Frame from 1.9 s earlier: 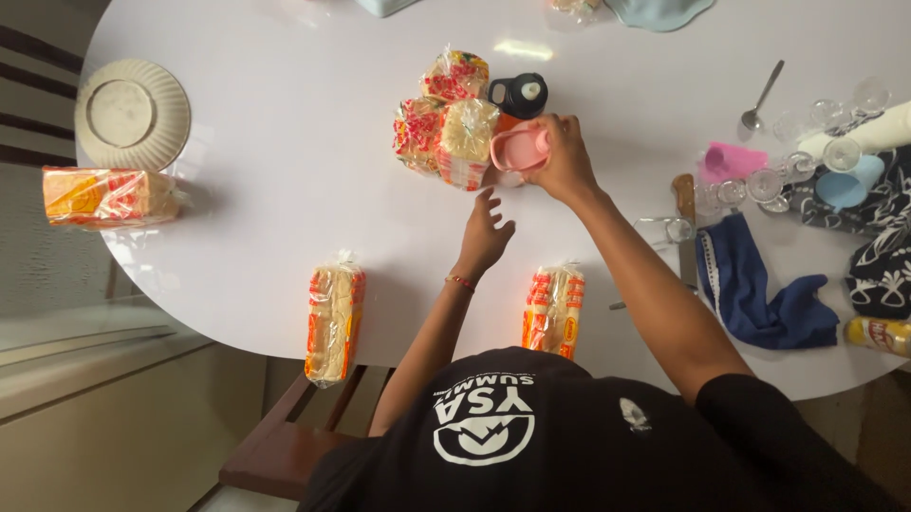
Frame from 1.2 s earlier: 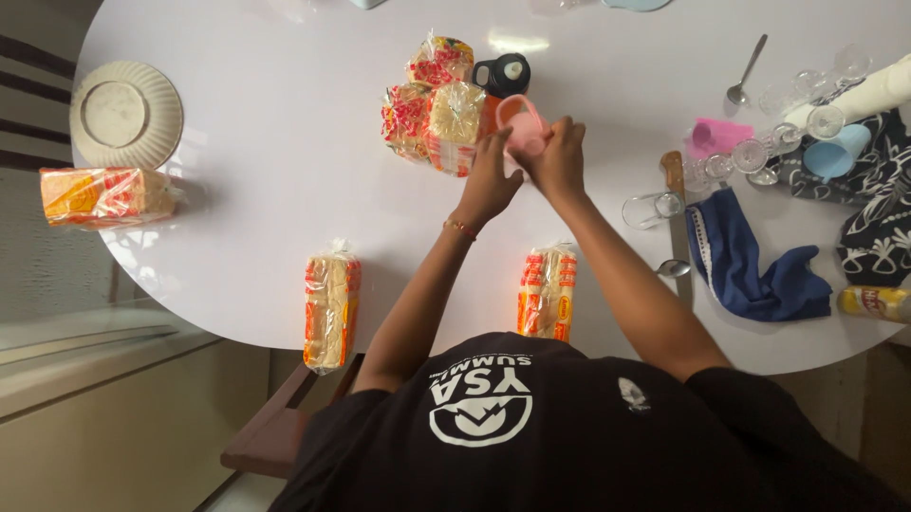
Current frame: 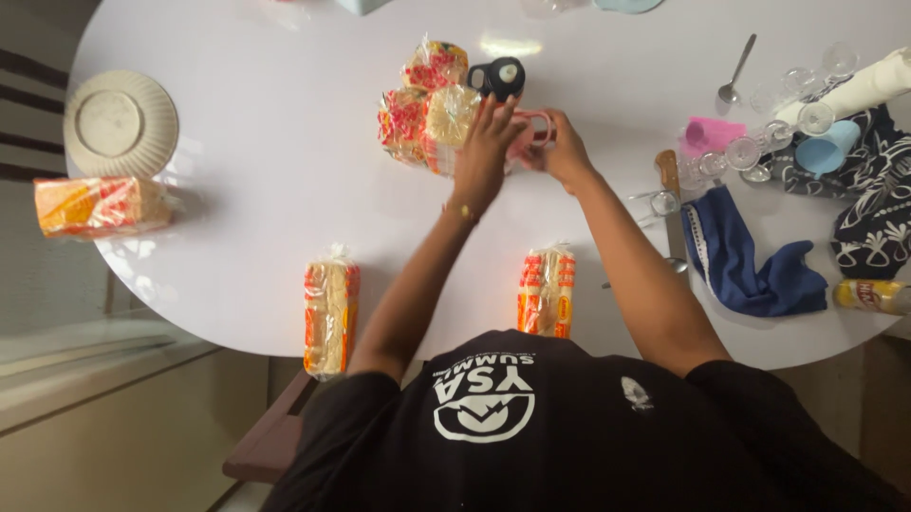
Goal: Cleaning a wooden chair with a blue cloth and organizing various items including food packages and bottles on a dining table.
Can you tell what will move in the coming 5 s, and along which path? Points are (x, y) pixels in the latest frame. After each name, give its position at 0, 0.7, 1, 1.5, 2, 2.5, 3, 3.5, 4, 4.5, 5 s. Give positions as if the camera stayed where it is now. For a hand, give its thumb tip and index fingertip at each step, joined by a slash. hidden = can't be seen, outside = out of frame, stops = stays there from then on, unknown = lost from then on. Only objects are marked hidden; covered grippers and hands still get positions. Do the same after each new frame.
tall cream-white bottle: (851, 94) (851, 94) (851, 94) (855, 87) outside (678, 140) (526, 186) (490, 177) (438, 217) (396, 220) (338, 223)
left hand: (510, 151)/(522, 138) (534, 246)/(547, 225) (679, 207)/(700, 188) (828, 221)/(856, 210) (738, 192)/(753, 175) (596, 205)/(605, 178) (500, 239)/(477, 184) (501, 192)/(475, 162) (449, 234)/(428, 209) (415, 236)/(389, 215) (356, 239)/(322, 211)
right hand: (531, 149)/(537, 116) (717, 247)/(720, 226) (845, 182)/(850, 161) (878, 94)/outside outside (703, 147)/(746, 101) (518, 197)/(537, 145) (504, 226)/(506, 172) (519, 230)/(517, 196) (496, 236)/(488, 215) (503, 231)/(496, 211)

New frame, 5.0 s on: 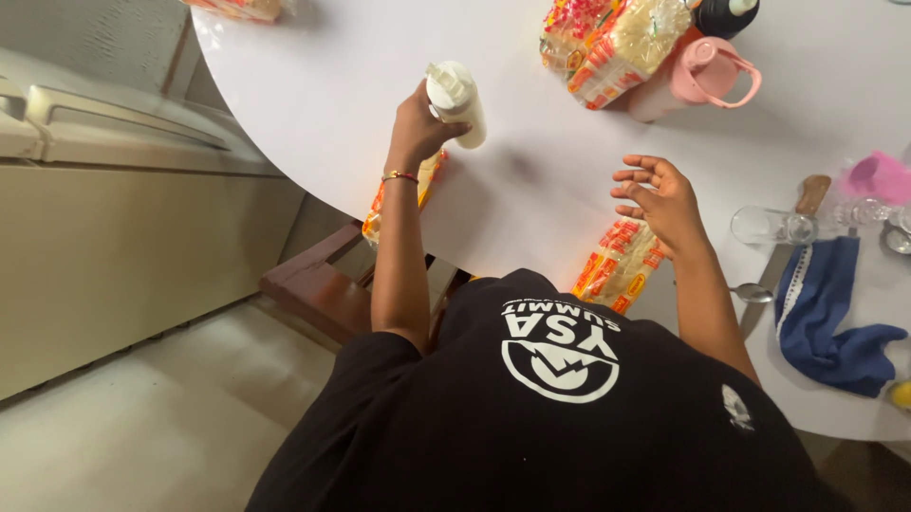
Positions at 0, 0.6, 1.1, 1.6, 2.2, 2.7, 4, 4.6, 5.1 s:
pink bottle with loop handle: (688, 78) (688, 78) (688, 78) (688, 78) (688, 78) (676, 92) (647, 208) stops
tall cream-white bottle: (457, 102) (451, 117) (412, 75) (386, 96) (408, 105) stops
orange bottle with black lid: (715, 20) (715, 20) (715, 20) (715, 20) (715, 20) hidden hidden (694, 40) (694, 58)
left hand: (470, 128)/(447, 83) (468, 142)/(440, 104) (429, 103)/(403, 68) (400, 119)/(377, 81) (392, 122)/(358, 70) (519, 166)/(539, 152) (608, 224)/(624, 177) (544, 200)/(545, 168) (551, 198)/(556, 174)
right hand: (626, 187)/(628, 164) (636, 192)/(636, 168) (638, 192)/(640, 167) (570, 176)/(568, 155) (612, 174)/(614, 150) (733, 81)/(742, 74) (677, 229)/(682, 201) (703, 84)/(736, 34) (689, 93)/(738, 29)

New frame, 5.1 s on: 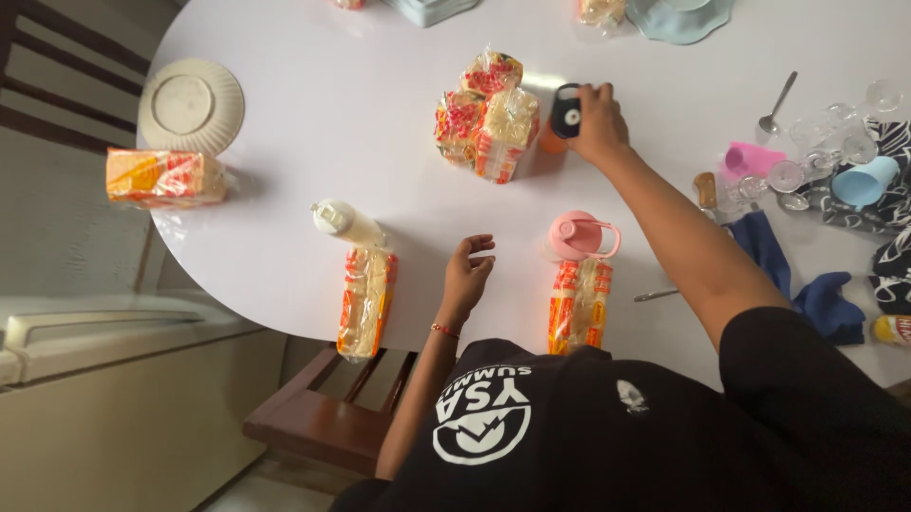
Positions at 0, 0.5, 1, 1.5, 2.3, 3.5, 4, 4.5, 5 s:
orange bottle with black lid: (562, 121) (572, 153) (567, 161) (568, 161) (631, 148) outside stops
left hand: (491, 258)/(488, 238) (494, 247)/(493, 225) (508, 267)/(509, 246) (504, 254)/(506, 233) (516, 263)/(518, 242) (647, 31)/outside (649, 43)/outside (724, 248)/(737, 230) (695, 173)/(706, 152)
right hand: (567, 145)/(579, 94) (577, 168)/(602, 124) (566, 172)/(580, 127) (573, 178)/(585, 133) (634, 163)/(657, 121) outside (670, 15)/outside (820, 234)/(823, 222) (698, 90)/(707, 66)

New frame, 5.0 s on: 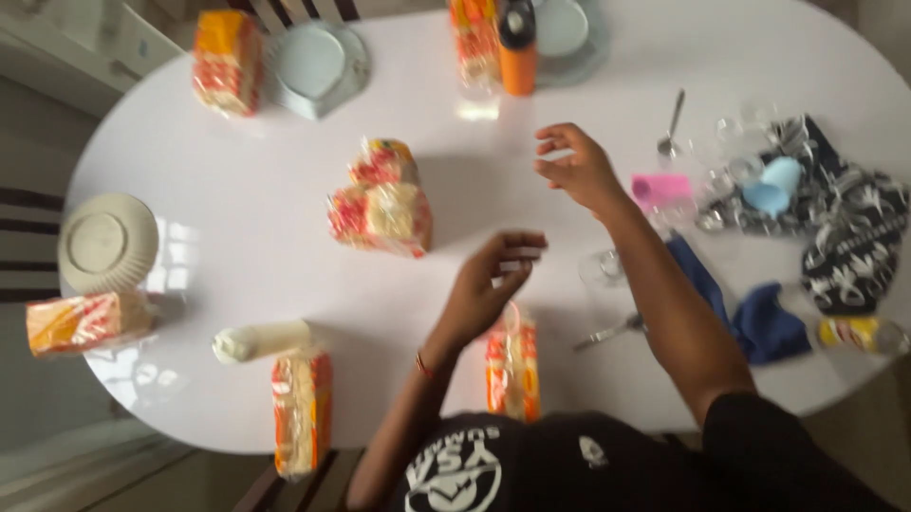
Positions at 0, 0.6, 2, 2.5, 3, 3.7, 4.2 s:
orange bottle with black lid: (518, 50) (514, 53) (614, 134) hidden hidden hidden hidden
left hand: (525, 269)/(533, 244) (433, 243)/(434, 220) (628, 328)/(641, 308) (499, 351)/(474, 302) (488, 363)/(468, 318) (511, 461)/(520, 426) (570, 429)/(575, 396)
right hand: (538, 163)/(543, 136) (505, 51)/(504, 6) (834, 297)/(813, 307) (671, 293)/(664, 300) (628, 354)/(619, 345) (576, 453)/(578, 426) (690, 390)/(695, 366)

